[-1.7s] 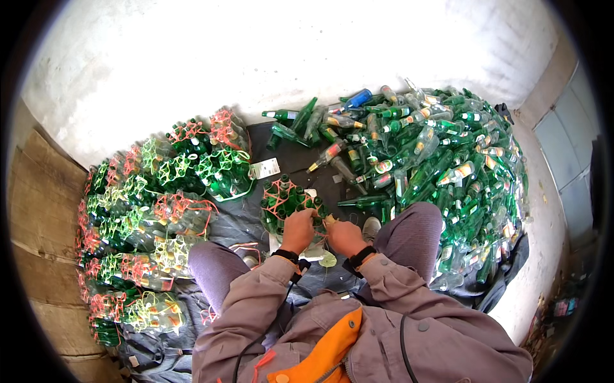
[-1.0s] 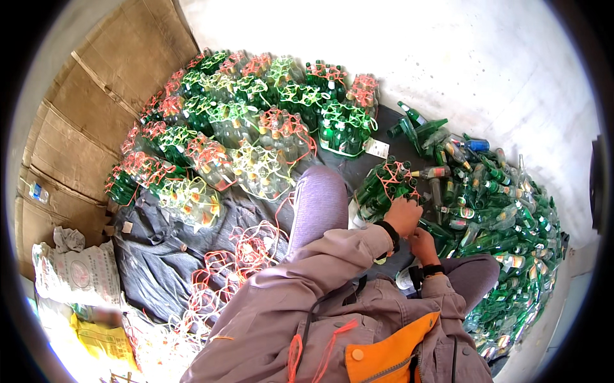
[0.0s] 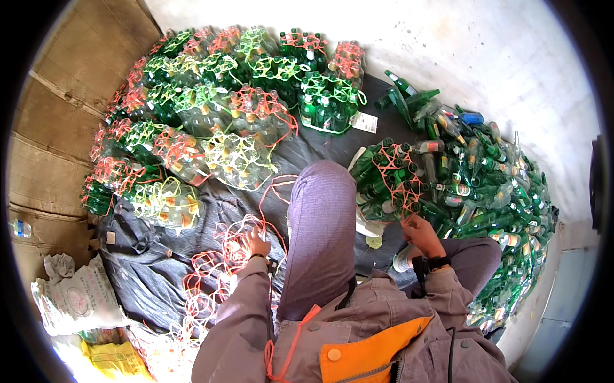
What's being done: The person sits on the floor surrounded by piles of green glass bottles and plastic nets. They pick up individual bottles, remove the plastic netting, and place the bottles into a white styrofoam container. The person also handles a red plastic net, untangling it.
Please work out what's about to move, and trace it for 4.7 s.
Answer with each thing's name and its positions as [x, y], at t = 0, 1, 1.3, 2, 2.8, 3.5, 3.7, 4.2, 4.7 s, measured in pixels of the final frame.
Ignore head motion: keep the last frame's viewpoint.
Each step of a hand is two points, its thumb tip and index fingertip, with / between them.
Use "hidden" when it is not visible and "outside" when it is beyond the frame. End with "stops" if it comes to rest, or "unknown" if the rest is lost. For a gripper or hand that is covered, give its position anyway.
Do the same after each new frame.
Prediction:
bundle of green bottles tied with red netting: [389, 180] [387, 181] [388, 180] [386, 180] [390, 182] [385, 182] [395, 184] [398, 190] [392, 190]
tangle of red plastic netting: [223, 266] [231, 288] [227, 288] [215, 288] [225, 292] [265, 312] stops
left hand: [267, 243]/[253, 227] [278, 314]/[276, 313] [286, 306]/[284, 308] [280, 251]/[279, 252] [249, 269]/[246, 265] [253, 246]/[252, 243] [255, 178]/[253, 164] [394, 184]/[396, 166] [393, 196]/[386, 177]
right hand: [404, 228]/[405, 226] [395, 234]/[394, 231] [397, 235]/[396, 231] [397, 235]/[396, 233] [403, 236]/[403, 236] [408, 230]/[411, 225] [427, 218]/[427, 214] [464, 171]/[462, 167] [441, 178]/[442, 173]

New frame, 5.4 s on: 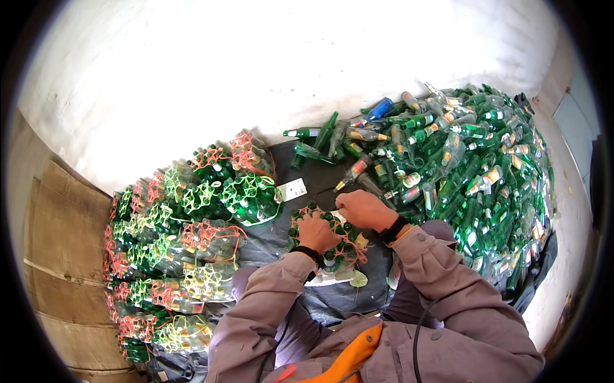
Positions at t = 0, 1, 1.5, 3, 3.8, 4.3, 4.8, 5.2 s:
bundle of green bottles tied with red netting: [328, 239] [237, 208] [197, 317] [227, 329] hidden hidden hidden hidden
left hand: [339, 237]/[323, 229] [231, 203]/[213, 196] [201, 301]/[185, 299] [218, 323]/[208, 321] [335, 246]/[337, 236] [336, 245]/[334, 245] [327, 242]/[325, 240] [309, 240]/[308, 236]
right hand: [342, 211]/[343, 208] [353, 191]/[355, 189] [357, 194]/[357, 191] [346, 220]/[347, 219] [349, 258]/[347, 255] [346, 254]/[348, 253] [336, 251]/[338, 252] [311, 245]/[312, 245]

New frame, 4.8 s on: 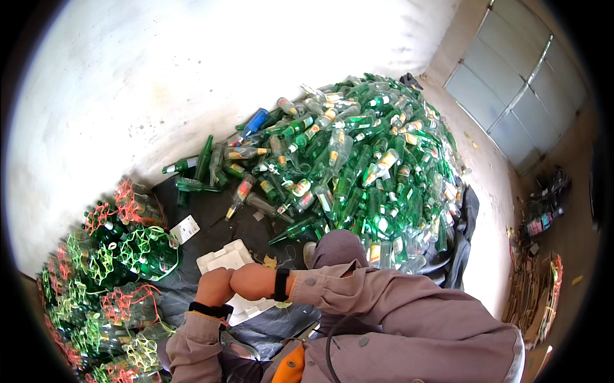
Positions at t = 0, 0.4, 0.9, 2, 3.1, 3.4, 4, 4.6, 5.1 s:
left hand: [234, 281]/[232, 280] [217, 284]/[214, 280] [216, 286]/[211, 283] [225, 279]/[221, 266] [225, 260]/[222, 252] [203, 260]/[202, 251] [199, 282]/[194, 271] [206, 285]/[202, 273] [211, 284]/[206, 272]
right hand: [247, 289]/[249, 289] [220, 289]/[221, 289] [220, 290]/[221, 290] [248, 211]/[246, 206] [378, 140]/[378, 144] [385, 167]/[384, 167] [341, 280]/[341, 284] [329, 276]/[330, 277] [321, 284]/[323, 285]

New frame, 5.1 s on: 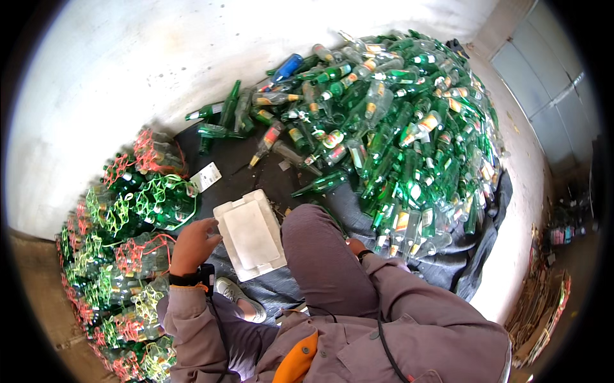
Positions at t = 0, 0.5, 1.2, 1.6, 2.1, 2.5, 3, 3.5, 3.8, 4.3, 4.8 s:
green glass bottle: hidden hidden hidden [367, 184] [259, 196] [243, 268] [247, 271] [249, 270] stops
left hand: [220, 238]/[216, 225] [219, 235]/[215, 223] [218, 232]/[214, 219] [214, 228]/[211, 215] [202, 230]/[198, 217] [205, 231]/[201, 217] [207, 233]/[203, 220] stops
right hand: [341, 245]/[343, 246] [343, 238]/[343, 238] [358, 202]/[360, 201] [370, 157]/[367, 155] [288, 165]/[289, 161] [247, 248]/[250, 245] [249, 268]/[246, 255] [251, 271]/[248, 259] [250, 268]/[249, 256] [275, 253]/[269, 238] [305, 174]/[306, 169]

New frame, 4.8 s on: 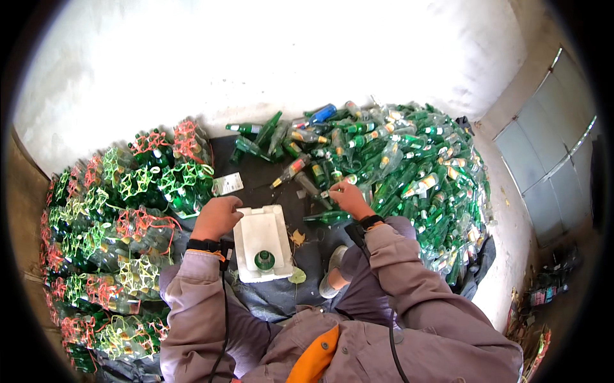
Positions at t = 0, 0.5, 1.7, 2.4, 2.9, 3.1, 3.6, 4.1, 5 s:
green glass bottle: [328, 218] [328, 218] [328, 218] [331, 211] [333, 215] [320, 198] [286, 198] [263, 223] [257, 237]
left hand: [239, 216]/[238, 207] [219, 195]/[217, 187] [246, 206]/[245, 193] [264, 213]/[263, 207] [261, 206]/[262, 202] [251, 195]/[251, 188] [251, 203]/[249, 194] [251, 204]/[251, 195] [252, 207]/[252, 198]
right hand: [328, 194]/[329, 191] [326, 195]/[327, 194] [310, 252]/[311, 254] [313, 229]/[311, 224] [318, 232]/[317, 226] [322, 209]/[325, 201] [295, 194]/[295, 188] [266, 230]/[264, 224] [260, 245]/[256, 237]

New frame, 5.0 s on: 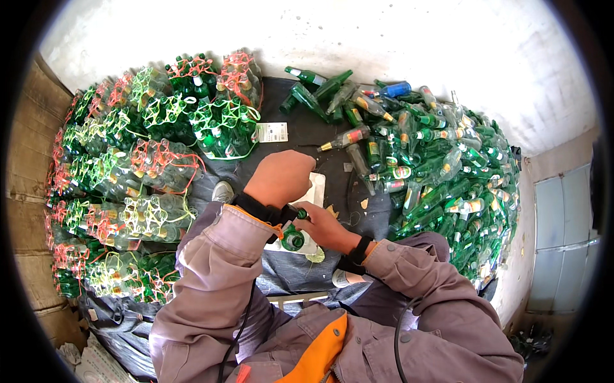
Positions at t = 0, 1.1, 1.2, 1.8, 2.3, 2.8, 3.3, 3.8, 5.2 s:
green glass bottle: hidden hidden hidden hidden hidden hidden [396, 234] [416, 223] [394, 178]
right hand: [295, 223]/[294, 212] [306, 218]/[304, 201] [310, 216]/[308, 199] [431, 154]/[424, 152] [419, 207]/[419, 210] [405, 221]/[404, 212] [396, 223]/[402, 222] [424, 207]/[426, 209] [416, 158]/[414, 160]

